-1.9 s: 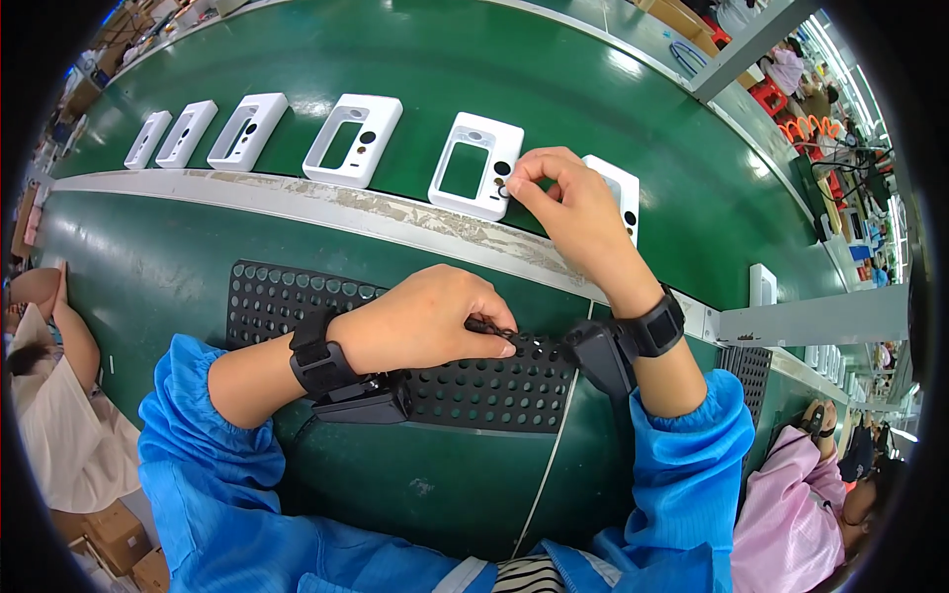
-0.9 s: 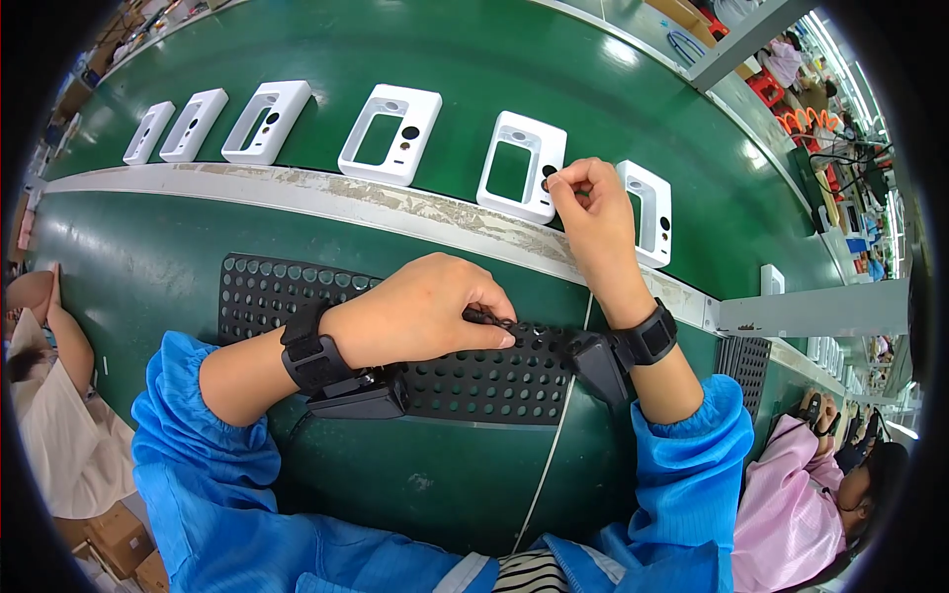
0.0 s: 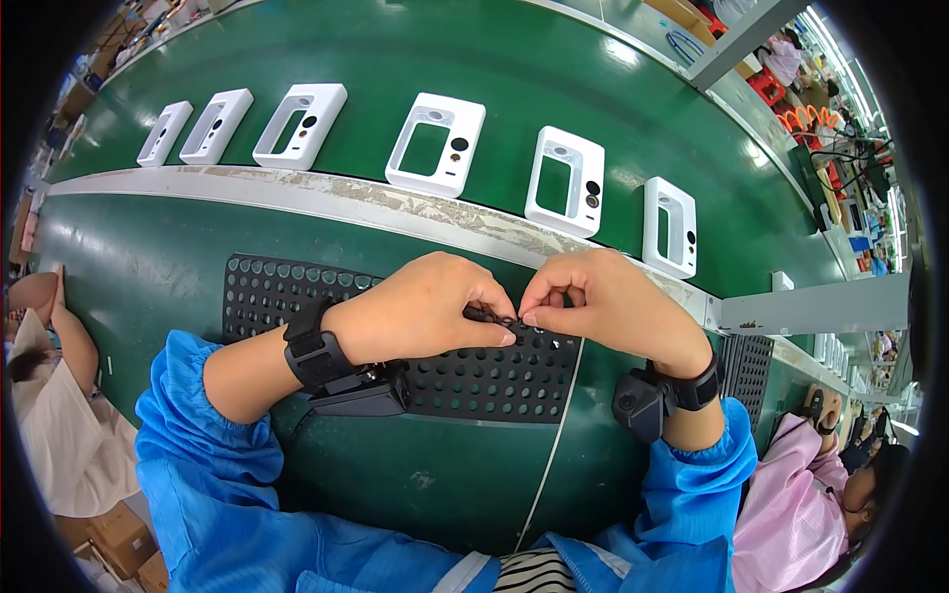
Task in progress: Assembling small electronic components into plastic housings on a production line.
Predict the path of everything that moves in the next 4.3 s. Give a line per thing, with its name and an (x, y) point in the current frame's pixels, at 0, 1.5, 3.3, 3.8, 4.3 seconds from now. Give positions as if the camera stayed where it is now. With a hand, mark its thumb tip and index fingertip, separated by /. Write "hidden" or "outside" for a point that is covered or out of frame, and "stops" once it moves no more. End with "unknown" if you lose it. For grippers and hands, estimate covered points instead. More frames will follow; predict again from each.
small black ring: hidden hidden (514, 324) (510, 177) (522, 177)
right hand: (537, 319)/(530, 313) (531, 320)/(528, 309) (533, 324)/(531, 313) (518, 174)/(523, 178) (530, 170)/(532, 172)

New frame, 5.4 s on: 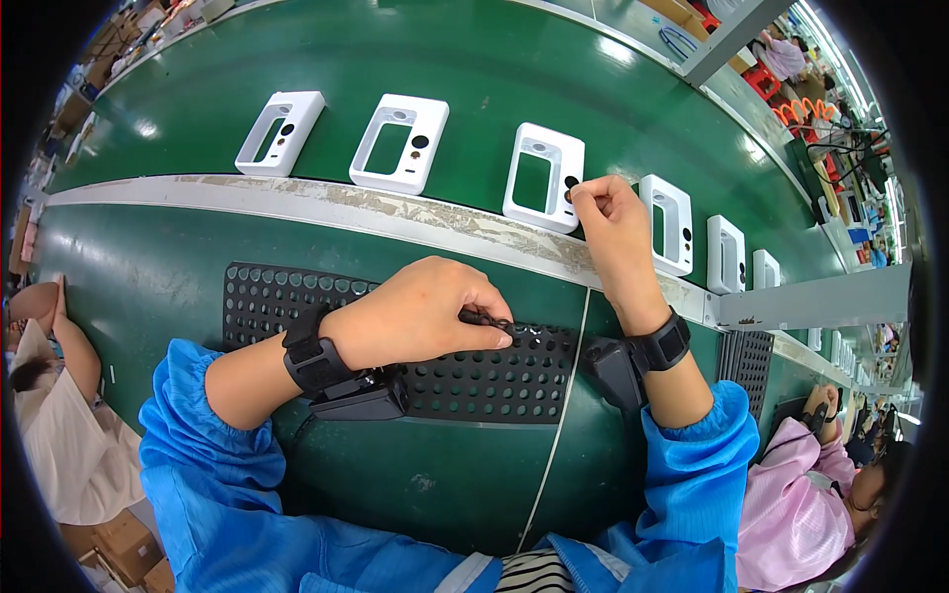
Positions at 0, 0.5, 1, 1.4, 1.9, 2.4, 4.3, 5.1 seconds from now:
black perforated sheet: (403, 356) (404, 356) (405, 356) (407, 355) (418, 342) stops
small black ring: (569, 196) (594, 203) (724, 263) stops
small black ring: hidden hidden hidden hidden hidden (507, 310) (496, 176) (534, 184)
right hand: (572, 189)/(574, 195) (599, 191)/(599, 190) (546, 296)/(542, 286) (520, 338)/(521, 309) (542, 339)/(542, 303) (532, 311)/(529, 301) (499, 168)/(503, 168) (538, 180)/(538, 182)

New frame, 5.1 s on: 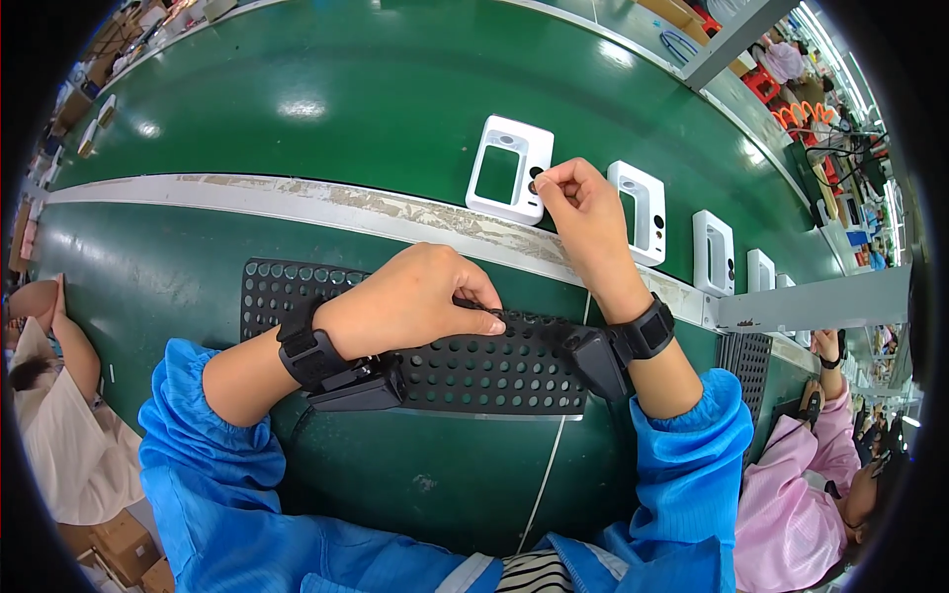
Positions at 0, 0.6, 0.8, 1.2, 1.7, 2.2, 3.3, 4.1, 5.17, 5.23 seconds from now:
black perforated sheet: (417, 344) (420, 344) (421, 343) (439, 350) (439, 343) (440, 340) (445, 328) (444, 327) (454, 322) (454, 322)
small black ring: (535, 187) (574, 199) stops
left hand: (499, 329)/(487, 315) (500, 330)/(488, 315) (501, 334)/(490, 315) (492, 339)/(487, 307) (486, 330)/(482, 304) (484, 328)/(482, 304) (434, 302)/(430, 278) (432, 293)/(433, 268) (433, 280)/(441, 262) (433, 279)/(441, 264)
right hand: (540, 183)/(540, 185) (578, 209)/(575, 192) (537, 327)/(533, 298) (535, 345)/(539, 336) (537, 339)/(541, 336) (535, 334)/(536, 327) (540, 328)/(546, 323) (543, 325)/(549, 321) (551, 323)/(561, 319) (551, 322)/(560, 320)

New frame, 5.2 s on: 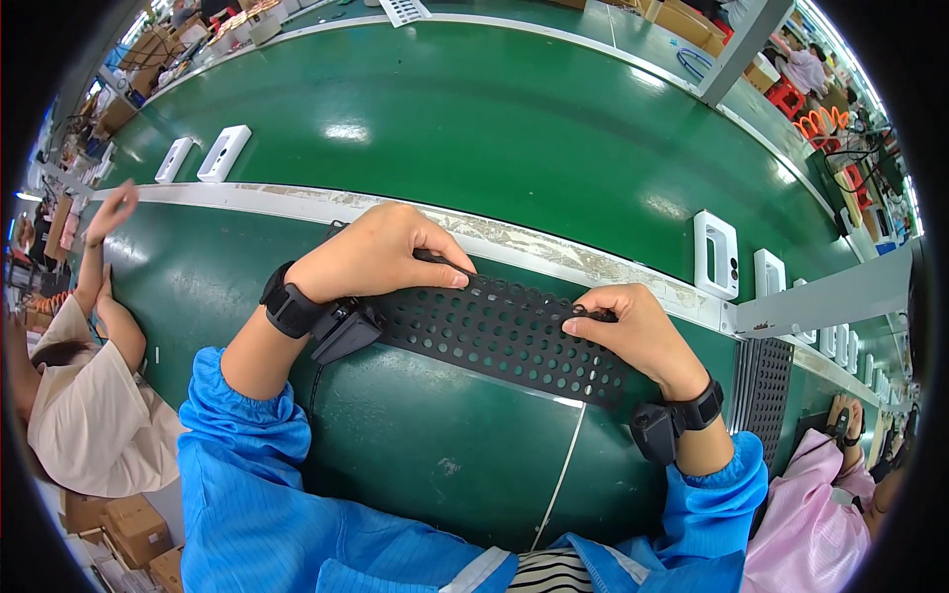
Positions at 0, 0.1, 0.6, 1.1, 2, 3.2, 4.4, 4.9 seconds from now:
left hand: (455, 284)/(464, 269) (455, 283)/(463, 270) (457, 289)/(467, 274) (458, 291)/(458, 278) (423, 283)/(433, 248) (404, 270)/(409, 248) (388, 277)/(393, 256) (374, 291)/(396, 257)
right hand: (566, 329)/(576, 327) (567, 328)/(576, 327) (568, 329)/(575, 326) (569, 327)/(574, 322) (578, 322)/(583, 318) (589, 321)/(596, 320) (591, 320)/(594, 320) unknown

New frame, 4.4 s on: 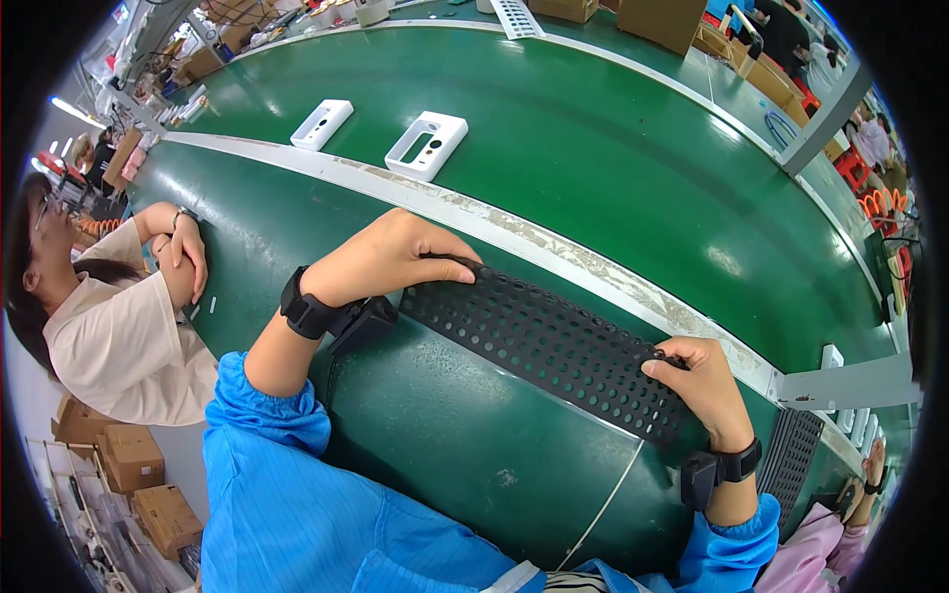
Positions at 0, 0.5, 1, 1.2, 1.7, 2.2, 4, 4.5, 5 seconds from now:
black perforated sheet: (534, 344) (532, 345) (531, 336) (529, 337) (526, 339) (540, 363) (548, 380) (532, 378) (525, 372)
small black ring: hidden hidden hidden hidden hidden hidden (613, 348) (621, 326) (633, 334)
left hand: (465, 282)/(472, 262) (449, 292)/(477, 263) (442, 265)/(459, 234) (440, 262)/(456, 236) (427, 258)/(456, 224) (545, 384)/(586, 287) (579, 357)/(568, 349) (566, 353)/(557, 345) (580, 357)/(568, 344)

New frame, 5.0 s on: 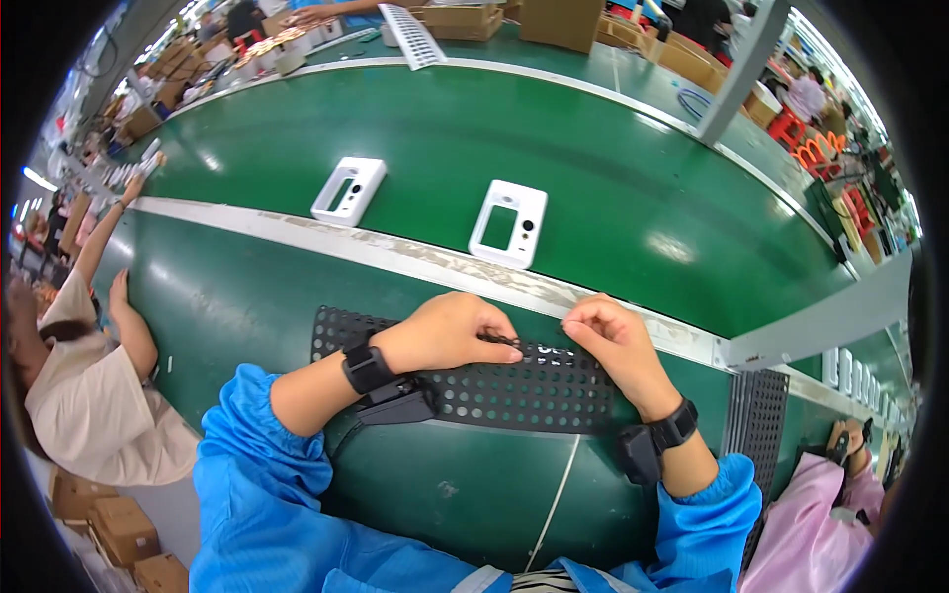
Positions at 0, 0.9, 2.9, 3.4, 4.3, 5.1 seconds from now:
black perforated sheet: (467, 378) (459, 375) hidden (429, 373) (415, 379) (416, 378)
small black ring: (564, 326) (571, 326) (533, 321) (510, 262) (484, 230) (516, 240)
right hand: (568, 328)/(566, 328) (572, 325)/(574, 325) (538, 322)/(536, 320) (511, 260)/(510, 263) (488, 227)/(488, 226) (516, 237)/(517, 235)

